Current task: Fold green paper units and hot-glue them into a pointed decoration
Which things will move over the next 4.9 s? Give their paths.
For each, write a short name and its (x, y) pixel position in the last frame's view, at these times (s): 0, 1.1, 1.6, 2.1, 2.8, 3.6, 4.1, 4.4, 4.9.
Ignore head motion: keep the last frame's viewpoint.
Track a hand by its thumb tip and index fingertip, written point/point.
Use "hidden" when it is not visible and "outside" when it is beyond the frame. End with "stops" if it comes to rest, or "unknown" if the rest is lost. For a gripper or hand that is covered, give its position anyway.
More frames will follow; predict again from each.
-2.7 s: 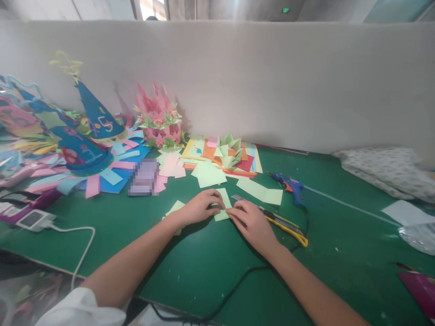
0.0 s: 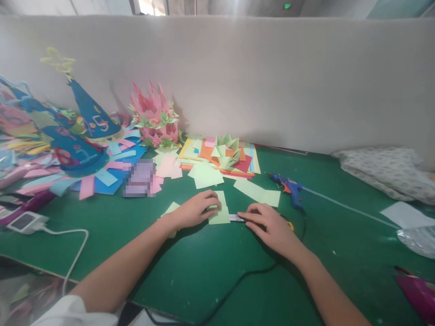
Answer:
yellow utility knife: (257, 220) (254, 224) (248, 224) (249, 230) (255, 234) stops
folded light green paper: (220, 208) (219, 209) (219, 209) (219, 208) (220, 217) (214, 176) (217, 179) stops
bunch of small green paper pieces: (171, 215) (171, 215) (171, 215) (171, 215) (171, 215) (171, 215) (175, 217) (172, 219) (182, 205)
left hand: (219, 212)/(222, 212) (218, 213)/(224, 214) (218, 213)/(224, 214) (217, 212)/(223, 213) (222, 224)/(227, 207) (204, 182)/(203, 169) (187, 203)/(189, 192) (181, 223)/(190, 197) (180, 215)/(190, 202)
right hand: (250, 219)/(237, 214) (250, 225)/(236, 221) (244, 225)/(230, 222) (244, 229)/(229, 227) (241, 218)/(233, 213) (257, 205)/(248, 197) (282, 195)/(280, 185) (279, 196)/(278, 188) (287, 199)/(279, 188)

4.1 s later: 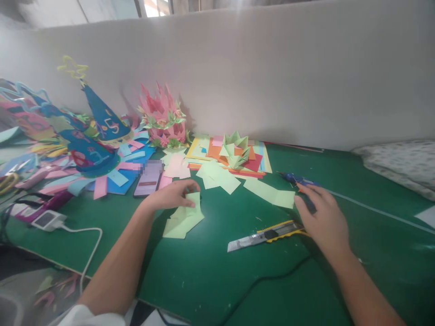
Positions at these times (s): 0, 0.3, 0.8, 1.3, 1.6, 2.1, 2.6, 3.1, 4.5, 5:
long light green paper strip: (269, 193) (269, 193) (270, 190) (267, 198) (267, 198) (282, 188) (295, 181) (295, 183) (233, 209) (214, 201)
bunch of small green paper pieces: (184, 217) (182, 220) (191, 206) (195, 199) (195, 201) (242, 216) (280, 200) (278, 190) stops
left hand: (196, 204)/(198, 193) (191, 224)/(199, 198) (190, 216)/(199, 202) (194, 215)/(201, 195) (189, 217)/(199, 196) (237, 225)/(241, 216) (273, 214)/(276, 192) (237, 222)/(241, 211) (237, 199)/(223, 179) (217, 193)/(204, 176)
right hand: (298, 196)/(295, 185) (294, 197)/(293, 188) (304, 200)/(294, 188) (301, 202)/(286, 192) (297, 208)/(282, 194) (309, 197)/(302, 191) (325, 196)/(319, 188) (322, 195)/(317, 188) (264, 216)/(253, 206) (280, 196)/(279, 201)

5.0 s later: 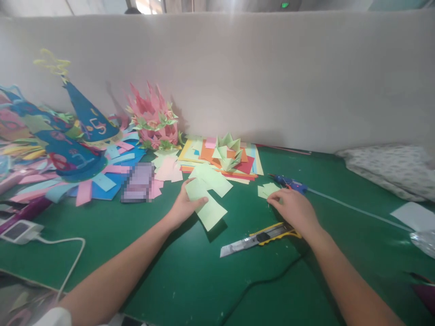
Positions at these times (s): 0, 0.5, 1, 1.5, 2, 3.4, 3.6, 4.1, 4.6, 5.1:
yellow utility knife: (260, 238) (260, 238) (260, 238) (260, 238) (259, 239) (249, 214) stops
long light green paper strip: (206, 205) (206, 205) (207, 204) (203, 197) (209, 209) (208, 205) (209, 207) stops
left hand: (209, 197)/(196, 179) (209, 197)/(198, 180) (208, 197)/(193, 175) (202, 190)/(191, 176) (207, 203)/(205, 181) (209, 220)/(215, 216) (208, 215)/(213, 214) (206, 219)/(219, 211) (211, 217)/(222, 215) (212, 215)/(219, 215)
right hand: (271, 198)/(270, 203) (270, 201)/(271, 208) outside (266, 299)/(260, 303) (259, 241)/(249, 236) (247, 214)/(234, 207) (244, 216)/(232, 208) (231, 228)/(221, 223) (228, 229)/(219, 220) (226, 230)/(216, 218)

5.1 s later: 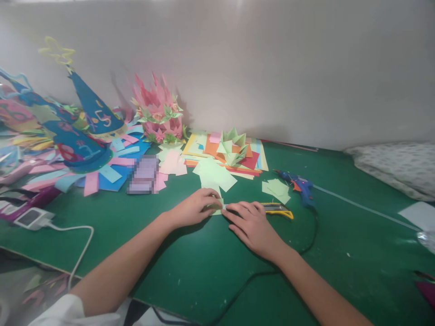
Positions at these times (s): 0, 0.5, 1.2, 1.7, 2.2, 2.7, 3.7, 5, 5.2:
yellow utility knife: (255, 209) (255, 209) (255, 209) (254, 209) (253, 209) (249, 211) (245, 221) (271, 205) (271, 206)
left hand: (216, 209)/(223, 209) (215, 208)/(222, 210) (212, 208)/(221, 209) (211, 209)/(220, 209) (212, 204)/(218, 207) (210, 204)/(218, 207) (210, 204)/(218, 206) (212, 195)/(213, 195) (214, 190)/(210, 184)
right hand: (231, 223)/(220, 212) (229, 224)/(220, 212) (218, 226)/(212, 218) (249, 212)/(241, 207) (254, 209)/(238, 204) (249, 212)/(233, 209) (249, 221)/(232, 219) (277, 211)/(268, 200) (274, 209)/(268, 203)

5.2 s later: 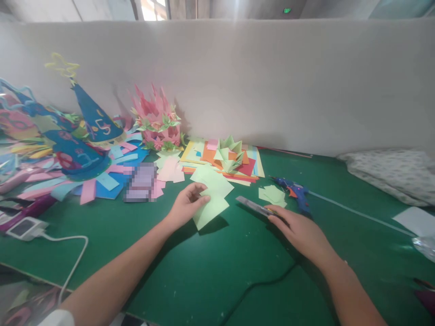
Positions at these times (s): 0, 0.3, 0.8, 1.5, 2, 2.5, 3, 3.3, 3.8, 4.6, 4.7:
yellow utility knife: (268, 213) (275, 208) (272, 225) (272, 225) (273, 225) (305, 210) (324, 203) (288, 203) (292, 196) (277, 192) (277, 192)
long light green paper strip: (210, 208) (210, 213) (223, 243) (227, 233) (227, 222) (209, 202) (210, 202) (210, 203) (210, 203) (216, 203) (221, 206)
bunch of small green paper pieces: (273, 195) (273, 195) (273, 195) (270, 199) (260, 197) stops
left hand: (211, 197)/(206, 191) (211, 195)/(206, 194) (231, 223)/(226, 221) (225, 220)/(228, 220) (221, 215)/(225, 213) (206, 197)/(203, 193) (208, 197)/(207, 194) (208, 196)/(206, 194) (208, 197)/(207, 195) (214, 201)/(211, 196) (218, 205)/(214, 200)
right hand: (271, 216)/(265, 210) (279, 212)/(270, 206) (245, 227)/(241, 217) (273, 204)/(276, 191) (271, 233)/(268, 216) (316, 221)/(310, 206) (327, 210)/(335, 208) (296, 210)/(299, 207) (297, 203)/(296, 199) (261, 191)/(260, 178) (242, 203)/(243, 190)

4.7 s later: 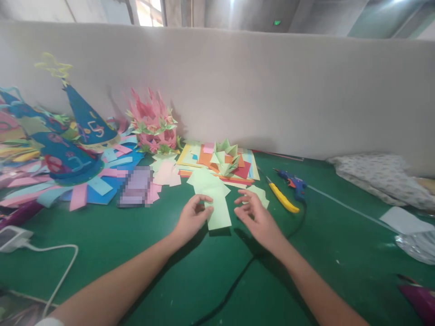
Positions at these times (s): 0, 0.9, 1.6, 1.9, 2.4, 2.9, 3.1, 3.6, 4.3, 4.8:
long light green paper strip: (218, 210) (224, 226) (221, 229) (196, 188) (185, 172) (215, 217) (215, 222) (218, 220) (221, 223) (222, 224)
left hand: (215, 209)/(211, 203) (212, 219)/(214, 212) (203, 224)/(213, 227) (186, 193)/(184, 191) (178, 184)/(172, 181) (204, 220)/(210, 207) (201, 223)/(215, 215) (219, 229)/(214, 226) (223, 226)/(214, 218) (221, 227)/(215, 217)
right hand: (239, 206)/(240, 193) (235, 220)/(228, 205) (231, 225)/(224, 225) (213, 254)/(211, 215) (204, 324)/(191, 296) (239, 219)/(224, 212) (233, 223)/(220, 217) (222, 222)/(220, 225) (224, 220)/(229, 200) (225, 220)/(231, 200)

